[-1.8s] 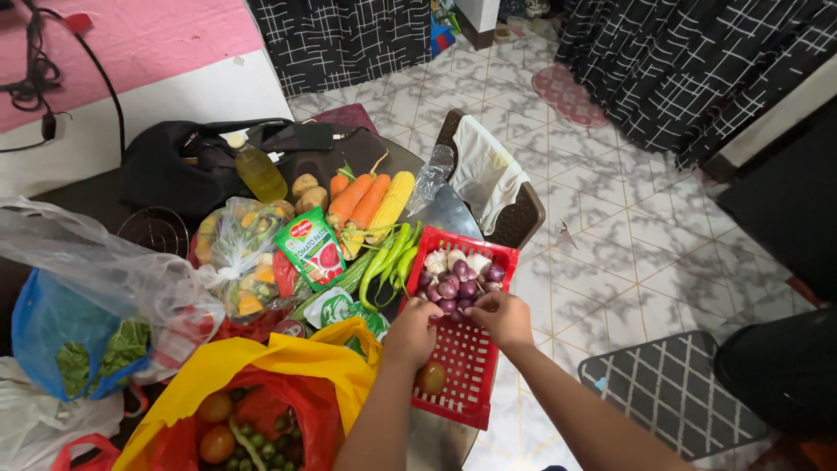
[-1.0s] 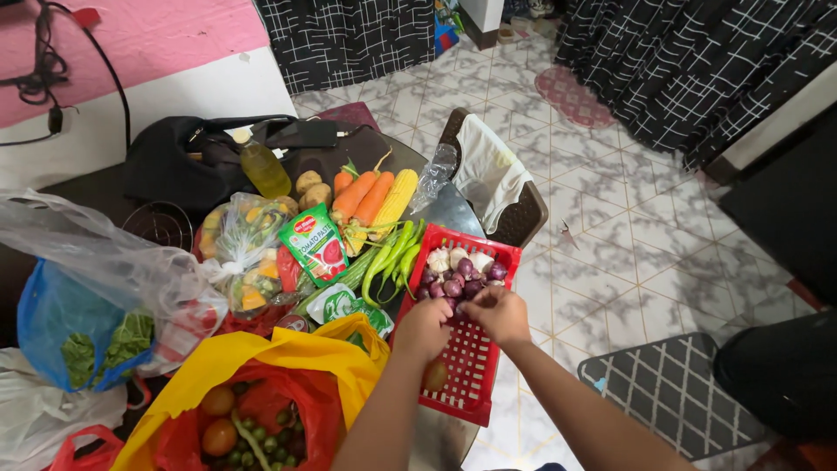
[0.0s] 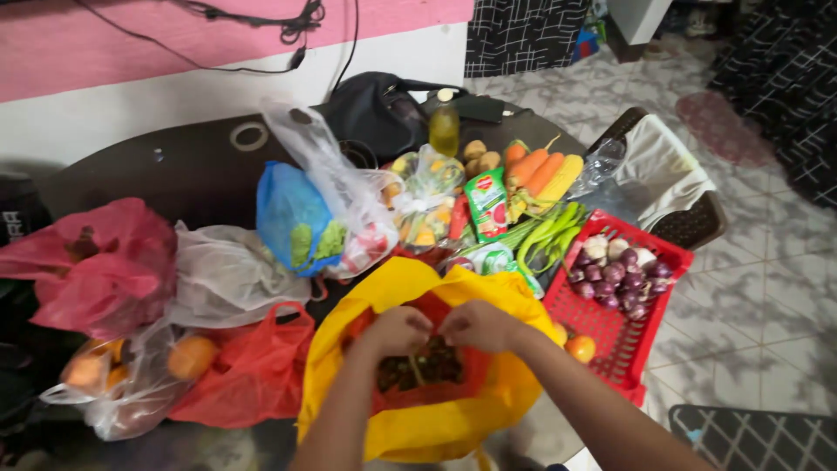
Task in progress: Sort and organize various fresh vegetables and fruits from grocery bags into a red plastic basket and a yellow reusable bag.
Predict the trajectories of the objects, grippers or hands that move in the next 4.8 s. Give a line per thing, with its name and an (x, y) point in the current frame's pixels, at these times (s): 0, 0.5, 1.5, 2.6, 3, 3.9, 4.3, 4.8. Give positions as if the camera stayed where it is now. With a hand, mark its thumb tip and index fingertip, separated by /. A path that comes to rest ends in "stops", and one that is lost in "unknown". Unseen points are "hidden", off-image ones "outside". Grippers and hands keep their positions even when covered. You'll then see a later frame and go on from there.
small red onion: hidden hidden (435, 325) (581, 265) (636, 275) (593, 265) (596, 263) hidden
left hand: (429, 344)/(433, 338) (443, 369)/(446, 348) (441, 336)/(431, 312) (525, 274)/(525, 268) (565, 279)/(567, 273) (556, 275)/(556, 265) (556, 271)/(555, 262) (462, 299)/(470, 298)
right hand: (452, 344)/(443, 336) (451, 349)/(438, 329) (441, 359)/(436, 338) (594, 243)/(575, 256) (634, 280)/(645, 253) (595, 283)/(595, 255) (592, 280)/(599, 247) (479, 292)/(473, 288)

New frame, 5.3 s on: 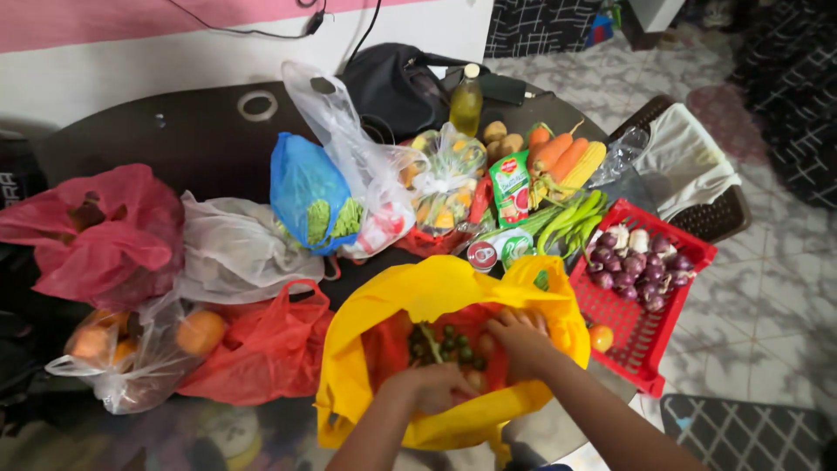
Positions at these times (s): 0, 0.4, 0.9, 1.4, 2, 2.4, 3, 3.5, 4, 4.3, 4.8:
yellow reusable bag: (451, 356) (447, 355) (448, 348) (448, 346) (448, 332) stops
white garlic bulb: (475, 379) (475, 379) (475, 379) (475, 379) (475, 379) (475, 379) (461, 343) (536, 284) (681, 249) (687, 252) (626, 247)
left hand: (463, 410)/(483, 402) (452, 424)/(474, 404) (434, 343)/(446, 312) (394, 319)/(404, 312) (391, 377)/(397, 296) (406, 345)/(394, 290) (462, 348)/(461, 335) (532, 294)/(534, 269) (605, 265)/(598, 250) (602, 253)/(594, 244) (586, 258)/(580, 244)
right hand: (505, 380)/(484, 331) (499, 352)/(490, 311) (464, 341)/(472, 301) (459, 340)/(459, 302) (435, 365)/(429, 307) (441, 367)/(433, 314) (484, 333)/(476, 323) (551, 298)/(531, 281) (695, 255)/(686, 243) (699, 253)/(699, 243) (644, 251)/(644, 238)

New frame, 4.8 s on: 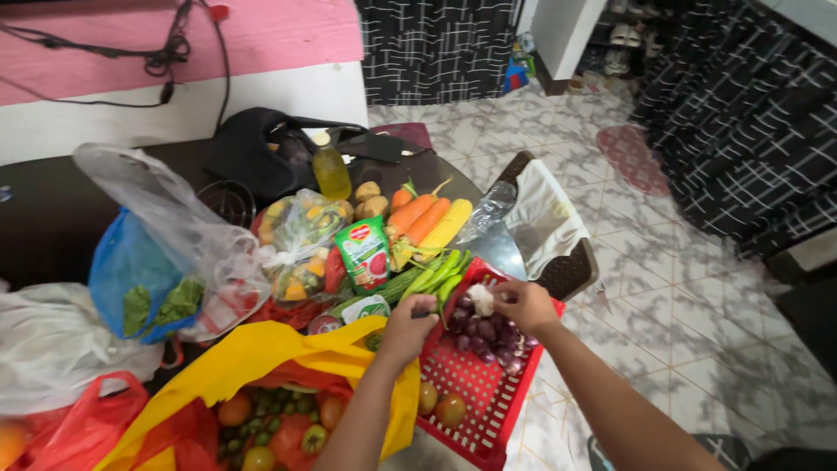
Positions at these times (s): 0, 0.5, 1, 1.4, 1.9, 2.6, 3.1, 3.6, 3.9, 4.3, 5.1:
red plastic bag of mixed produce: (255, 429) (255, 429) (270, 437) (277, 429) (272, 423) (261, 435) stops
orange-red tomato: (234, 409) (234, 409) (234, 409) (246, 409) (261, 408) (267, 419) (432, 350) (461, 372) (449, 356) (450, 347) (453, 347)
pair of yellow-green tomatoes: hidden hidden hidden hidden (284, 432) (295, 421) (466, 360) (487, 370) (480, 377) (481, 372) (483, 386)
left hand: (435, 316)/(432, 300) (353, 326)/(359, 309) (237, 421)/(245, 395) (265, 442)/(262, 385) (275, 433)/(283, 417) (282, 423)/(301, 407) (442, 353)/(450, 341) (455, 394)/(463, 357) (449, 349)/(452, 342) (451, 388)/(467, 364) (461, 408)/(466, 388)
right hand: (494, 303)/(496, 289) (432, 295)/(423, 281) (304, 429)/(297, 402) (316, 438)/(318, 389) (317, 441)/(321, 384) (298, 418)/(307, 403) (472, 337)/(455, 339) (487, 378)/(477, 356) (497, 378)/(487, 361) (488, 410)/(480, 351) (475, 395)/(488, 354)

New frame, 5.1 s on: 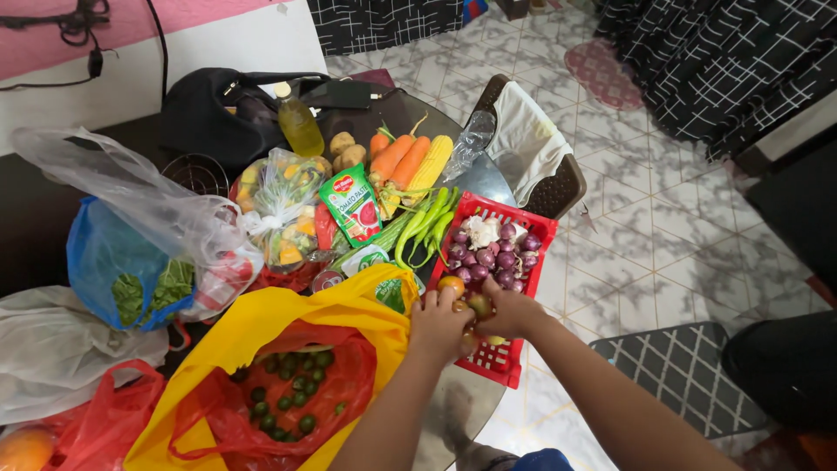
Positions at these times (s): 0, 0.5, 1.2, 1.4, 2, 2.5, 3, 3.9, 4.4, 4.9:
red plastic bag of mixed produce: (281, 395) (281, 395) (281, 395) (281, 395) (308, 391) (301, 403) (287, 409) (265, 416) stops
pair of yellow-green tomatoes: (485, 318) (489, 351) stops
pale green tomato: hidden hidden hidden hidden hidden hidden (289, 364) (449, 309) (438, 313) (438, 313)
left hand: (467, 342)/(469, 324) (464, 344)/(465, 319) (403, 332)/(421, 316) (313, 345)/(321, 342) (240, 405)/(243, 383) (269, 353)/(273, 325) (292, 369)/(291, 337) (452, 327)/(443, 302) (432, 313)/(425, 286) (311, 344)/(306, 336)
right hand: (478, 329)/(486, 289) (484, 308)/(495, 322) (464, 311)/(464, 282) (365, 311)/(359, 295) (340, 390)/(329, 389) (292, 363)/(278, 348) (319, 352)/(301, 326) (485, 309)/(477, 301) (468, 291)/(457, 285) (343, 309)/(332, 311)

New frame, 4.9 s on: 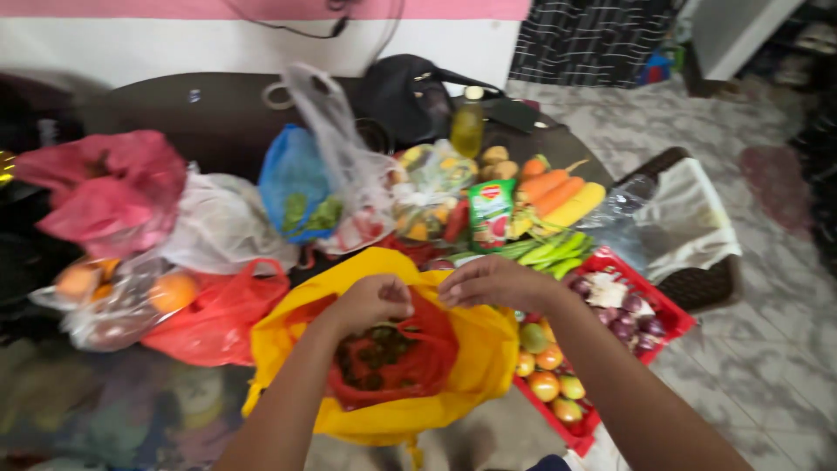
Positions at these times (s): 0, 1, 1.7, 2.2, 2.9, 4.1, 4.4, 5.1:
yellow reusable bag: (382, 347) (396, 341) (384, 342) (397, 339) (398, 347) (384, 322) stops
red plastic bag of mixed produce: (379, 351) (370, 336) (365, 338) (377, 333) (382, 338) (358, 332) stops
handful of green tomatoes: hidden (327, 358) (328, 337) (340, 332) (354, 326) (583, 347) (615, 361) (589, 349)
left hand: (409, 311)/(406, 303) (304, 389)/(317, 343) (323, 328)/(316, 304) (334, 325)/(334, 318) (312, 320)/(318, 312) (515, 319)/(519, 312) (559, 362)/(566, 347) (584, 364)/(584, 365)
right hand: (457, 292)/(443, 291) (319, 376)/(324, 332) (316, 355)/(336, 322) (320, 350)/(334, 302) (369, 352)/(371, 353) (585, 324)/(574, 295) (614, 340)/(600, 319) (589, 333)/(574, 315)

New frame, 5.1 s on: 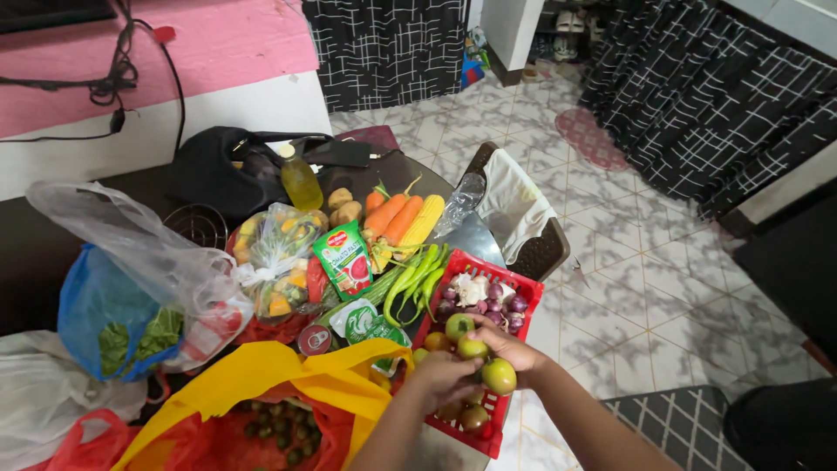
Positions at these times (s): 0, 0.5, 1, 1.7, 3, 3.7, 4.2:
handful of green tomatoes: (476, 349) (487, 351) (472, 337) (467, 366) stops
left hand: (481, 363)/(483, 363) (449, 359)/(442, 344) (451, 342)/(448, 333) (458, 341)/(467, 336) (439, 327)/(447, 313) (410, 328)/(414, 314) (225, 406)/(231, 399)
right hand: (470, 336)/(456, 320) (482, 335)/(469, 333) (469, 352)/(475, 322) (496, 356)/(495, 335) (492, 350)/(478, 330) (456, 343)/(444, 334) (327, 364)/(318, 356)

